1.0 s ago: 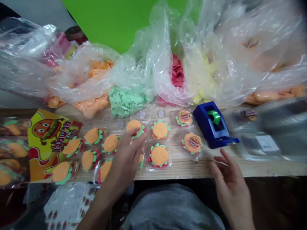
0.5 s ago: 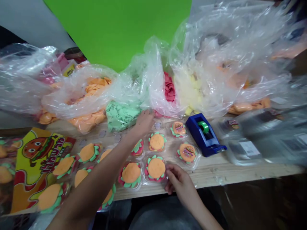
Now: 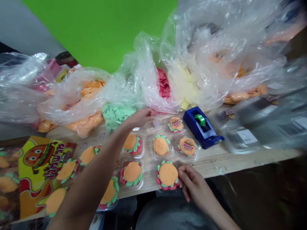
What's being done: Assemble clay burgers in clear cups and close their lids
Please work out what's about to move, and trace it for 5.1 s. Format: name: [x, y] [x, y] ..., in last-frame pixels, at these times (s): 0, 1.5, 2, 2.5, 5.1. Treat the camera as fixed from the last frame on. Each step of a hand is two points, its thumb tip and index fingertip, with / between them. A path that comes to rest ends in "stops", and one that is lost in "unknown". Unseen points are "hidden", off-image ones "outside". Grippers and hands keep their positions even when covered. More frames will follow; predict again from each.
clay burger in clear lidded cup: [168, 174] [179, 189] [180, 175] [183, 166] [191, 186]
right hand: [177, 169]/[179, 179] [196, 180]/[191, 186] [200, 173]/[195, 159] unknown

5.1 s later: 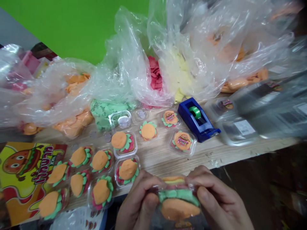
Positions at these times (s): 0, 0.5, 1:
clay burger in clear lidded cup: [177, 203] [174, 206] [169, 226]
right hand: [197, 192]/[188, 191] [183, 187]/[178, 189] [179, 209]/[172, 210]

